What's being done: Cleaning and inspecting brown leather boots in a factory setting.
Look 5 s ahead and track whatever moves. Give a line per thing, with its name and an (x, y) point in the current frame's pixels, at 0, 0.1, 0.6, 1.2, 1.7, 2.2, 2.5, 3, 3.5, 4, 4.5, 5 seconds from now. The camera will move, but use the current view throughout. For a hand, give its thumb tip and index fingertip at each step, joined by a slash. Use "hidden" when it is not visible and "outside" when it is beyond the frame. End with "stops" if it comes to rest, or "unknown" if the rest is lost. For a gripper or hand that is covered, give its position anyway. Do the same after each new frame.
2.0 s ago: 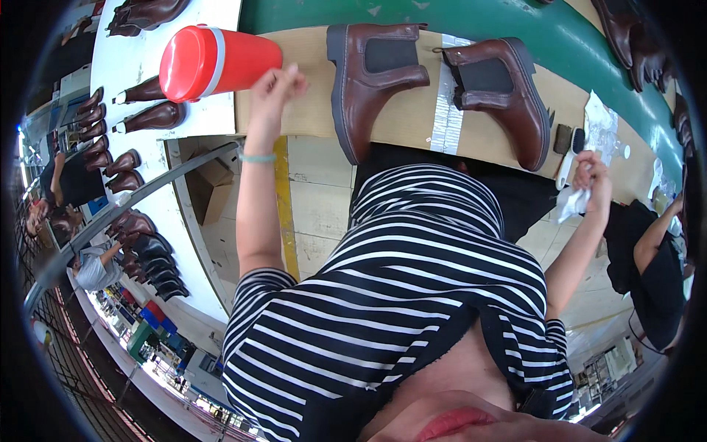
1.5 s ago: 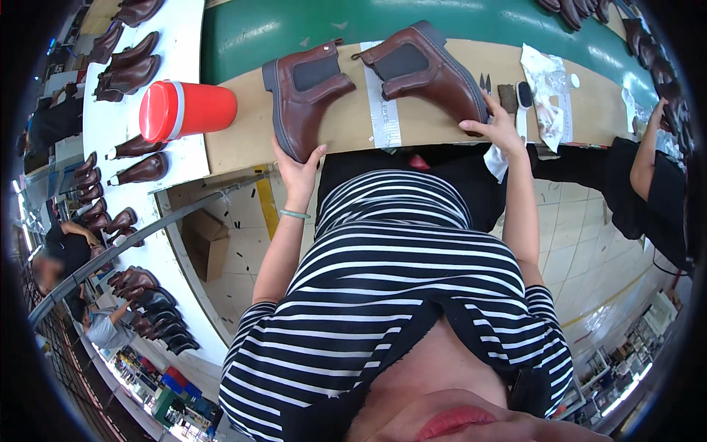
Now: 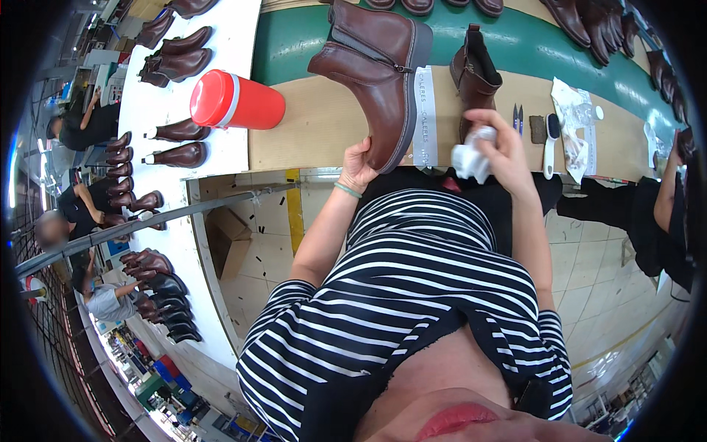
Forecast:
brown leather ankle boot: (378, 80) (383, 74) (397, 69) (426, 69) (410, 65) (397, 58) (396, 60) (395, 61) (392, 65) (386, 62) (381, 62) (369, 97)
white cleaning cloth: (472, 158) (450, 147) (426, 140) (435, 159) (430, 162) (422, 137) (418, 133) (417, 135) (417, 157) (411, 153) (402, 127) (433, 150)
left hand: (360, 137)/(388, 129) (363, 135)/(389, 124) (380, 141)/(400, 114) (398, 140)/(417, 114) (394, 143)/(414, 112) (387, 143)/(406, 112) (388, 143)/(403, 113) (384, 142)/(401, 112) (381, 143)/(397, 114) (377, 142)/(393, 113) (375, 140)/(391, 115) (355, 149)/(378, 143)
right hand: (478, 145)/(470, 121) (445, 135)/(440, 114) (419, 123)/(420, 110) (437, 133)/(444, 127) (435, 134)/(442, 128) (426, 119)/(434, 115) (422, 116)/(430, 112) (419, 118)/(429, 114) (415, 125)/(424, 123) (412, 123)/(421, 121) (405, 108)/(414, 105) (421, 122)/(418, 119)

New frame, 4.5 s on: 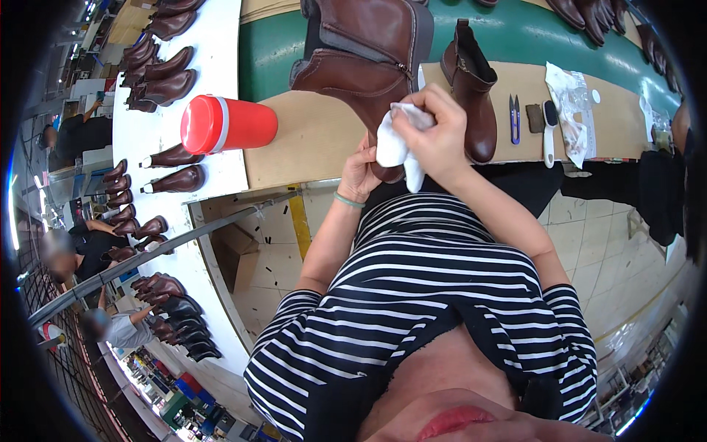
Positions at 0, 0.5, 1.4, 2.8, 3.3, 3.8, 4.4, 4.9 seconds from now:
brown leather ankle boot: (370, 72) (362, 108) (358, 122) (365, 122) stops
white cleaning cloth: (399, 141) (432, 157) (407, 161) (404, 166) (412, 158) stops
left hand: (373, 153)/(386, 124) (354, 162)/(376, 153) (343, 112)/(334, 96) (361, 125)/(368, 125) (358, 132)/(368, 134) stops
right hand: (400, 121)/(409, 117) (417, 131)/(414, 126) (385, 144)/(380, 142) (394, 158)/(393, 154) (396, 150)/(395, 149) stops

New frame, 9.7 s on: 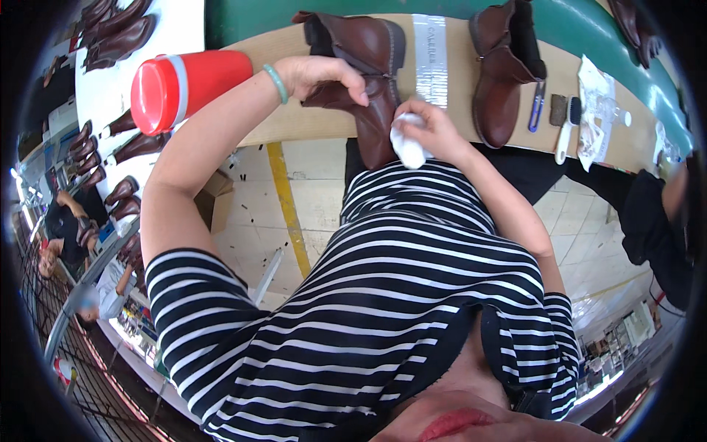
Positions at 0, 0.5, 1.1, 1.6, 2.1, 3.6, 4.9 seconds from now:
brown leather ankle boot: (368, 80) (368, 66) (370, 62) (370, 62) (370, 62) (385, 39) (378, 44)
brown leather ankle boot: (503, 73) (503, 73) (524, 62) (532, 64) (540, 63) (518, 47) (515, 62)
white cleaning cloth: (408, 143) (526, 182) (571, 134) (570, 128) (571, 130) (544, 114) (521, 160)
left hand: (361, 96)/(367, 99) (384, 9)/(380, 21) (309, 69)/(301, 51) (341, 34)/(300, 7) (525, 131)/(527, 76) (365, 45)/(374, 22) (406, 91)/(395, 54)
right hand: (398, 127)/(398, 122) (518, 160)/(512, 143) (569, 76)/(561, 73) (575, 80)/(566, 74) (576, 80)/(567, 76) (570, 64)/(560, 63) (505, 125)/(501, 111)

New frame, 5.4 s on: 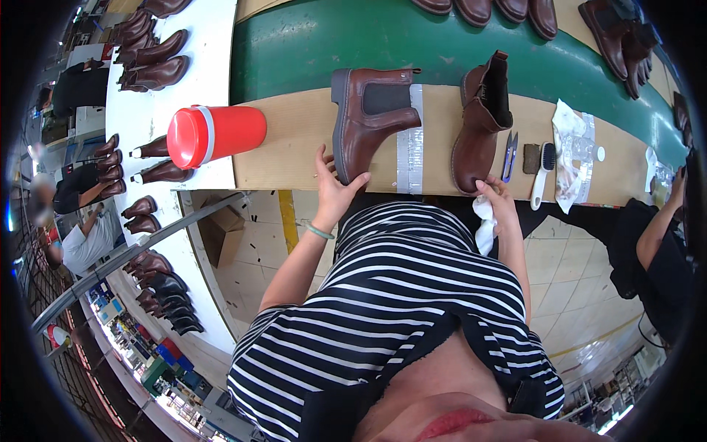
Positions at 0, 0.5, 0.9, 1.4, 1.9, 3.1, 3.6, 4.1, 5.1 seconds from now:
brown leather ankle boot: (367, 116) (367, 115) (366, 128) (363, 132) (362, 122) (343, 130) (343, 131) (344, 129) (349, 139)
white cleaning cloth: (484, 224) (484, 230) (476, 226) (490, 229) (427, 158) (369, 157) (370, 169) (364, 161) (435, 185)
left hand: (368, 177)/(324, 148) (363, 155)/(339, 133) (377, 114)/(379, 111) (382, 111)/(382, 108) (385, 142)/(395, 151) (352, 142)/(359, 136) (352, 142)/(359, 138) (355, 141)/(363, 139) (346, 160)/(351, 157)
right hand: (478, 184)/(484, 176) (469, 191)/(474, 195) (452, 198)/(458, 200) (472, 194)/(476, 201) (405, 124)/(406, 115) (364, 142)/(365, 137) (367, 149)/(370, 144) (365, 146)/(370, 141) (423, 169)/(422, 157)

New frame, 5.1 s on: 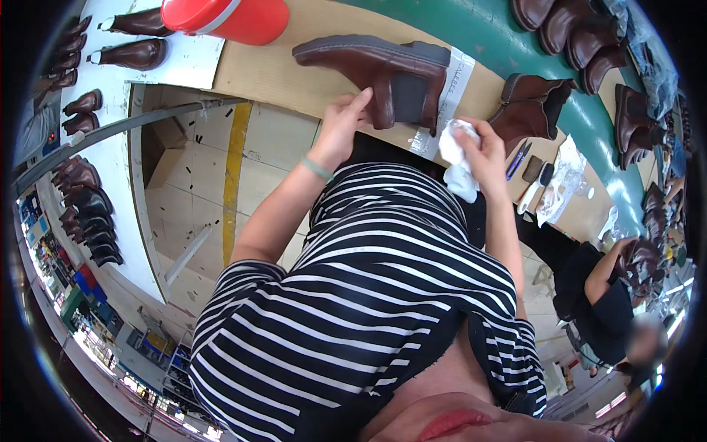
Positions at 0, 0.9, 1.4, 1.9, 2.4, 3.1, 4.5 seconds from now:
brown leather ankle boot: (381, 75) (409, 73) stops
white cleaning cloth: (458, 158) (518, 221) (550, 244) (547, 231) (554, 216) (577, 210) (533, 222)
small clear plastic bottle: (580, 188) (580, 188) (580, 188) (580, 188) (577, 183) (596, 200) (587, 201)
left hand: (374, 95)/(374, 95) (544, 209)/(551, 211) (534, 247)/(543, 246) (556, 232)/(554, 228) (558, 189)/(576, 162) (577, 176)/(596, 184) (496, 199)/(491, 195)
right hand: (455, 138)/(454, 126) (529, 216)/(537, 209) (551, 242)/(555, 235) (550, 229)/(554, 229) (563, 214)/(567, 214) (576, 204)/(584, 205) (542, 211)/(544, 203)

